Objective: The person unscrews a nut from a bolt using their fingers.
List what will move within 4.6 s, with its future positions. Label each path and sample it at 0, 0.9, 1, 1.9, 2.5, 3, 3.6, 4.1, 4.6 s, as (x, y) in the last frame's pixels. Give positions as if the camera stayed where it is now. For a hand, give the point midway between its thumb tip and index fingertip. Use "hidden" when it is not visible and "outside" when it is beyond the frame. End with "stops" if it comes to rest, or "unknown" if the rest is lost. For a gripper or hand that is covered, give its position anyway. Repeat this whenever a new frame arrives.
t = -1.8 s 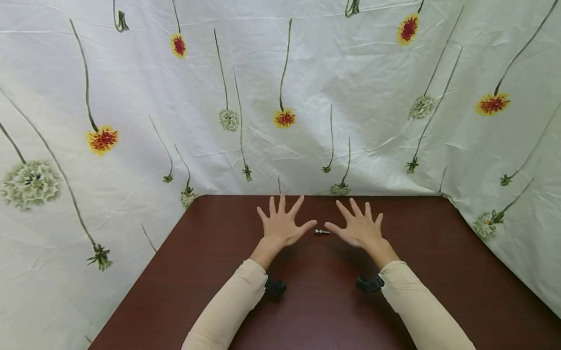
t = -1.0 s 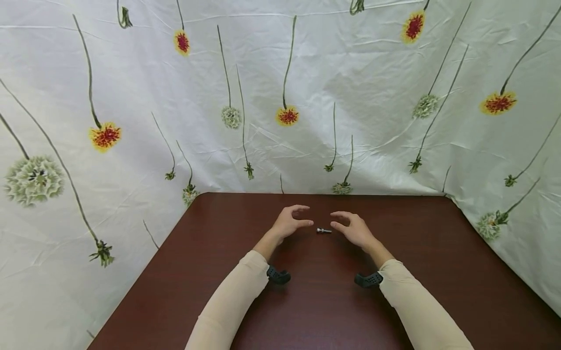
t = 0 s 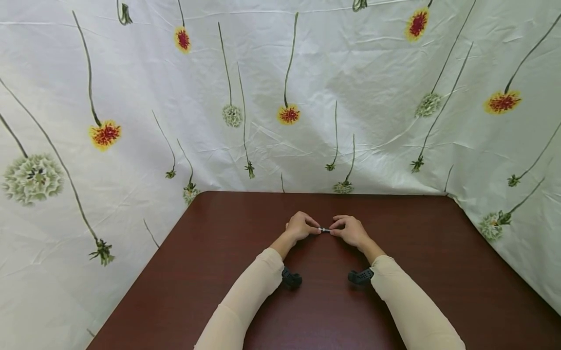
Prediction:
metal bolt: (324, 230) (324, 219) (324, 217) (323, 210) stops
small silver nut: (323, 230) (323, 219) (323, 217) stops
left hand: (310, 229) (309, 219) (309, 217) (310, 209) (308, 211) stops
right hand: (319, 230) (318, 220) (318, 217) (315, 208) (310, 210) stops

